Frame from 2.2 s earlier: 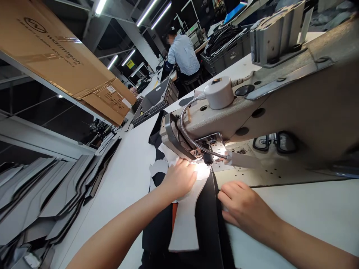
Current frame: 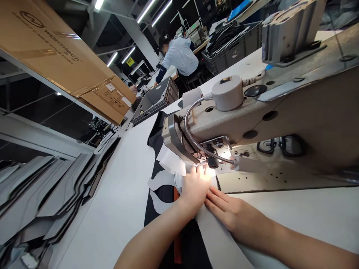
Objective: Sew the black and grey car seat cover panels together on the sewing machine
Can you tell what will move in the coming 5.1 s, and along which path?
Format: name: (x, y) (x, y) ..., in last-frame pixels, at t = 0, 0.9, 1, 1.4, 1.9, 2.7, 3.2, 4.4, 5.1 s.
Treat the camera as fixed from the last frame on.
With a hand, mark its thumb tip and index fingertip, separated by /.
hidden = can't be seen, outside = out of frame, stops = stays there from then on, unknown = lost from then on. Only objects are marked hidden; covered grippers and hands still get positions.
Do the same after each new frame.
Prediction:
black and grey seat cover with orange stripe: (175, 196) (173, 191) (173, 190) (173, 182) (174, 186) (176, 185) (175, 180) (178, 179) (178, 174)
left hand: (200, 177)/(205, 168) (205, 181)/(209, 181) (203, 180)/(208, 181) (203, 172)/(203, 177) (195, 199)/(208, 182) (202, 188)/(208, 183) (211, 196)/(215, 183) (201, 177)/(203, 179) (209, 187)/(219, 179)
right hand: (218, 210)/(204, 201) (221, 212)/(205, 204) (222, 211)/(206, 204) (218, 195)/(200, 186) (227, 232)/(213, 219) (208, 227)/(198, 222) (213, 213)/(202, 210) (214, 213)/(214, 205) (216, 211)/(205, 203)

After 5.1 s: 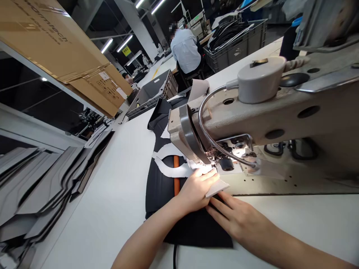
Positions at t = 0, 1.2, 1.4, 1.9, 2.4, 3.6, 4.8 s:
black and grey seat cover with orange stripe: (178, 173) (178, 173) (177, 167) (178, 165) (177, 163) (171, 151) (146, 194)
left hand: (212, 188)/(222, 181) (209, 195)/(220, 191) (211, 189)/(220, 185) (214, 186)/(220, 185) (214, 190)/(219, 188) unknown
right hand: (221, 215)/(208, 206) (216, 236)/(203, 218) (221, 225)/(207, 211) (213, 224)/(203, 213) (212, 234)/(201, 214) (205, 213)/(198, 192) (216, 228)/(205, 225)

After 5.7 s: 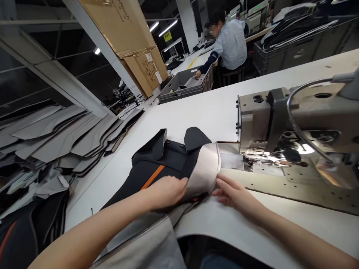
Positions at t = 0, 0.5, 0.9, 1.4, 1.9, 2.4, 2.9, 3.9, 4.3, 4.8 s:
black and grey seat cover with orange stripe: (163, 183) (173, 201) (172, 198) (170, 194) (174, 192) (175, 188) (172, 187) (168, 190) (166, 192) (182, 173)
left hand: (184, 191)/(181, 192) (237, 238)/(227, 237) (211, 173)/(206, 198) (208, 180)/(203, 197) (207, 182)/(205, 200) (207, 179)/(205, 200) (204, 172)/(202, 194) (199, 162)/(197, 175) (207, 167)/(204, 180) unknown
right hand: (218, 180)/(213, 175) (228, 176)/(221, 171) (226, 171)/(211, 177) (222, 169)/(205, 182) (224, 175)/(219, 173) (225, 172)/(219, 187) (216, 179)/(213, 182) (210, 184)/(213, 183) (213, 186)/(210, 181) unknown

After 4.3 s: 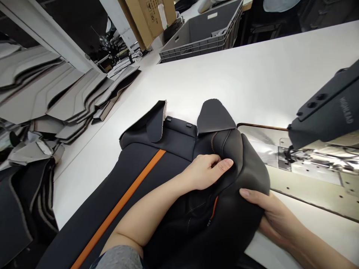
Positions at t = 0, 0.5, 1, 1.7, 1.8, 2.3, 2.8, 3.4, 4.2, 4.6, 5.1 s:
black and grey seat cover with orange stripe: (168, 183) (195, 163) (230, 137) (182, 194) (183, 194) (185, 196) (184, 193) (181, 192) (174, 178) (187, 180) (195, 176)

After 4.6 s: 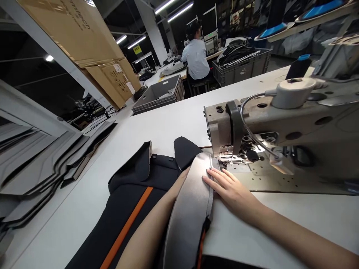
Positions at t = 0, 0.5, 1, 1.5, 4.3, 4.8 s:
black and grey seat cover with orange stripe: (160, 209) (168, 204) (171, 207) (172, 202) hidden hidden
right hand: (222, 187)/(203, 178) (231, 185)/(223, 183) (234, 186)/(224, 180) (234, 184)/(235, 188) outside outside

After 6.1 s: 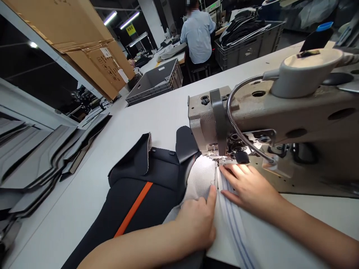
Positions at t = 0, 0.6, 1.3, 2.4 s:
black and grey seat cover with orange stripe: (160, 202) (159, 204) (159, 206) (164, 218)
white strip with blue lines: (232, 217) (232, 223) (233, 222) (253, 229)
left hand: (206, 227)/(211, 187) (217, 223)/(217, 181) (216, 218)/(217, 182) (218, 263)/(227, 247)
right hand: (224, 187)/(221, 167) (223, 187)/(222, 170) (226, 179)/(218, 168) (221, 190)/(237, 195)

